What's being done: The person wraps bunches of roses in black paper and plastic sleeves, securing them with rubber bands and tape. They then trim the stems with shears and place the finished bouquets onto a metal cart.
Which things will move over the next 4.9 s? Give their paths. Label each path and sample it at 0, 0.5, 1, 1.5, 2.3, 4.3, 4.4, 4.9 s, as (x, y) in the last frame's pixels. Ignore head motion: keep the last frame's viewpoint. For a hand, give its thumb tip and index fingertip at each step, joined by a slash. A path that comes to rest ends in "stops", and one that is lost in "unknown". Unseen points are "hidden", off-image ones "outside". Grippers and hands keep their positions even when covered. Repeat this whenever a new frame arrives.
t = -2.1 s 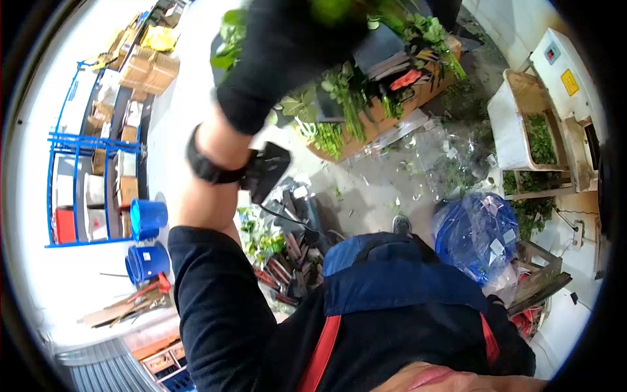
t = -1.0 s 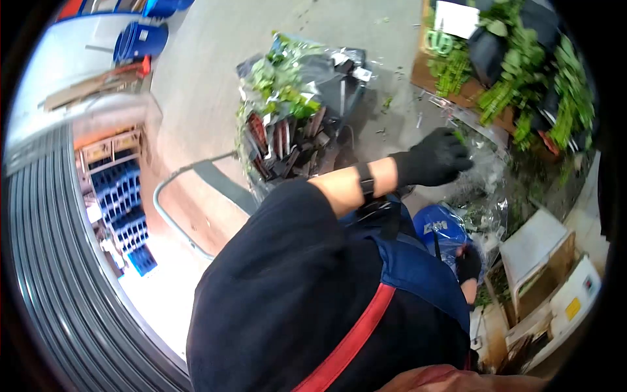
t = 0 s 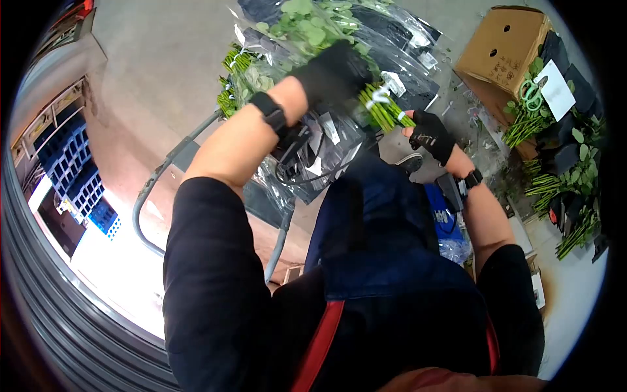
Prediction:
rose bunch in black paper: (318, 39) (312, 41) (313, 38) (399, 99) (567, 288) (547, 298) (548, 286) hidden
clear plastic sleeve: (309, 34) (290, 31) (292, 34) (372, 96) (511, 366) (505, 355) (493, 319) (423, 286)
left hand: (352, 88)/(359, 82) (361, 95)/(375, 82) (371, 86)/(381, 78) (442, 204)/(447, 192) unknown
right hand: (405, 133)/(404, 116) (390, 127)/(389, 101) (433, 211)/(439, 197) (478, 224)/(483, 220) (487, 308)/(491, 305) (503, 330)/(505, 331) (481, 315)/(486, 314) (395, 315)/(396, 314)

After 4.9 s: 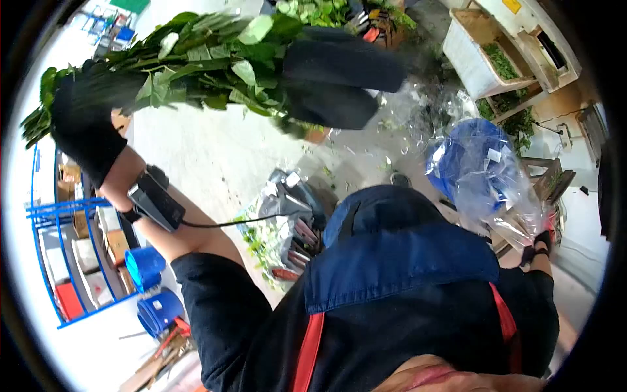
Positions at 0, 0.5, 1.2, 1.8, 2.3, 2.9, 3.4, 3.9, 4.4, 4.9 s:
rose bunch in black paper: (225, 73) outside (304, 9) stops
clear plastic sleeve: (495, 191) (478, 167) (467, 152) stops
rose bunch in black paper: hidden hidden hidden (258, 266) (261, 287) (256, 290) (246, 286) (258, 255) (338, 168) (415, 133)
clear plastic sleeve: hidden hidden hidden (269, 266) (269, 284) (266, 287) (253, 285) (272, 272) (321, 190) (384, 146)
left hand: (63, 91)/(71, 72) outside (319, 37)/(311, 22) (253, 266)/(252, 270) (273, 271)/(275, 276) (254, 297)/(255, 296) (241, 282)/(241, 277) (246, 230)/(247, 231) (367, 129)/(357, 126) (450, 117)/(442, 107)
right hand: (532, 230)/(535, 228) (476, 162)/(474, 142) (379, 61)/(383, 61) (271, 215)/(268, 209) (269, 275)/(274, 260) (283, 275)/(273, 269) (235, 266)/(233, 262) (197, 157)/(195, 169) (368, 121)/(371, 119) (537, 80)/(537, 94)

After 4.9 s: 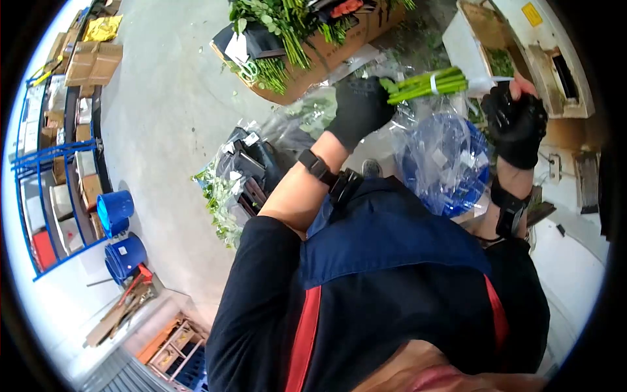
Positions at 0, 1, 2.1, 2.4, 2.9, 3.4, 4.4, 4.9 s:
rose bunch in black paper: (338, 113) (300, 96) (231, 96) (236, 96) (262, 113) (298, 99) (363, 72) (363, 72)
clear plastic sleeve: (299, 122) (366, 139) (482, 174) (455, 147) (464, 160) (465, 164) (467, 158) (467, 158)
left hand: (395, 102)/(388, 89) (280, 59)/(279, 58) (155, 39)/(184, 19) (214, 54)/(244, 39) (310, 64)/(316, 59) (385, 61)/(377, 58) (273, 178)/(266, 179) (236, 231)/(227, 224)
right hand: (523, 82)/(519, 101) (392, 178)/(391, 169) (498, 211)/(501, 210) (475, 159)/(480, 154) (461, 166)/(467, 161) (456, 169)/(458, 166) (439, 187)/(440, 184) (227, 199)/(229, 189)

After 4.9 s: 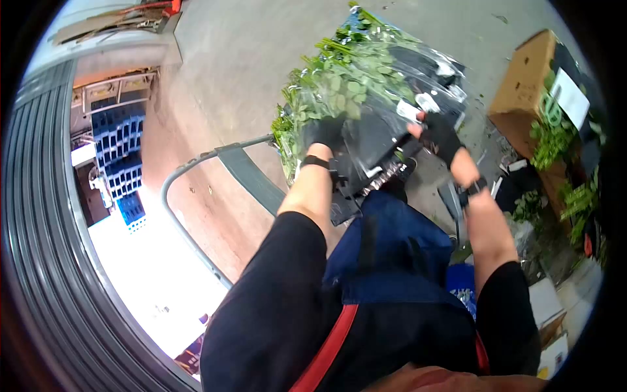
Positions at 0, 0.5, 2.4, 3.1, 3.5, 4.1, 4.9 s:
rose bunch in black paper: (358, 103) (351, 98) (546, 304) (579, 247) (538, 287) (481, 266) (479, 272)
clear plastic sleeve: (367, 127) (367, 127) outside (458, 334) (470, 370) stops
left hand: (340, 132)/(344, 114) (339, 113)/(340, 105) unknown
right hand: (411, 129)/(419, 117) (372, 113)/(380, 105) (500, 389)/(503, 385) (449, 363)/(452, 362) (508, 382)/(514, 377) unknown

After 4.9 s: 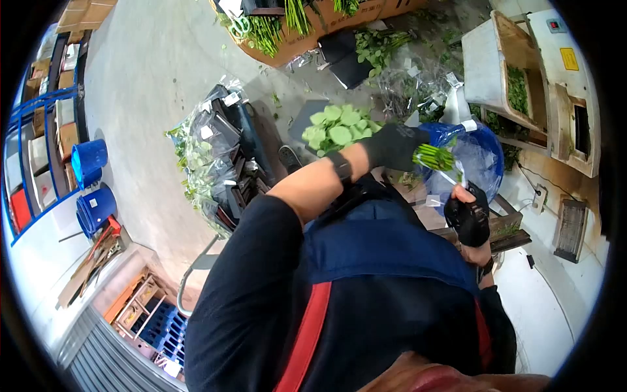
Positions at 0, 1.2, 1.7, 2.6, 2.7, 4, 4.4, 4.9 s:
rose bunch in black paper: (353, 135) (356, 84) stops
rose bunch in black paper: hidden hidden (194, 159) (191, 202) (190, 203) (175, 201) (181, 188) (277, 173)
clear plastic sleeve: hidden hidden (223, 145) (224, 170) (261, 146) (265, 118) (447, 145) (456, 168)
left hand: (415, 165)/(428, 144) (225, 148)/(229, 148) (195, 164)/(199, 163) (181, 210)/(183, 207) (181, 213)/(183, 210) (169, 208)/(167, 204) (170, 195)/(168, 187) (313, 149)/(300, 123)
right hand: (463, 188)/(457, 198) (294, 119)/(293, 109) (198, 146)/(196, 140) (216, 176)/(216, 173) (235, 162)/(235, 158) (254, 155)/(255, 151) (451, 180)/(455, 173) (341, 121)/(343, 126)

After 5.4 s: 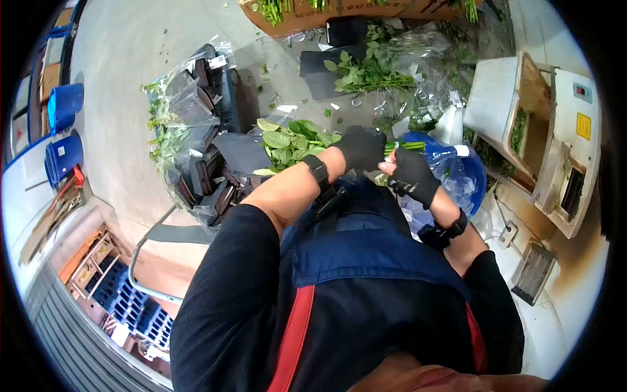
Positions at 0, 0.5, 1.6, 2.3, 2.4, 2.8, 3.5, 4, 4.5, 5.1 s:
rose bunch in black paper: (304, 149) (340, 88) hidden hidden hidden hidden hidden hidden hidden hidden
rose bunch in black paper: hidden hidden (167, 168) (161, 168) (171, 169) (164, 165) (111, 176) (89, 182) (112, 115) (335, 140)
clear plastic sleeve: hidden hidden (179, 173) (171, 171) (181, 172) (171, 171) (123, 190) (112, 205) (286, 126) (421, 176)
left hand: (375, 163)/(374, 150) (393, 132)/(397, 126) (168, 175)/(169, 179) (146, 164)/(151, 164) (141, 168)/(145, 169) (147, 155)/(151, 156) (108, 162)/(104, 155) (73, 160)/(75, 145) (88, 87)/(71, 52) outside
right hand: (384, 167)/(393, 166) (479, 229)/(481, 230) (178, 148)/(180, 140) (181, 153)/(181, 151) (181, 152)/(180, 150) (173, 154)/(170, 152) (117, 178)/(111, 170) (98, 184)/(81, 175) (321, 166)/(318, 160) (449, 226)/(449, 222)

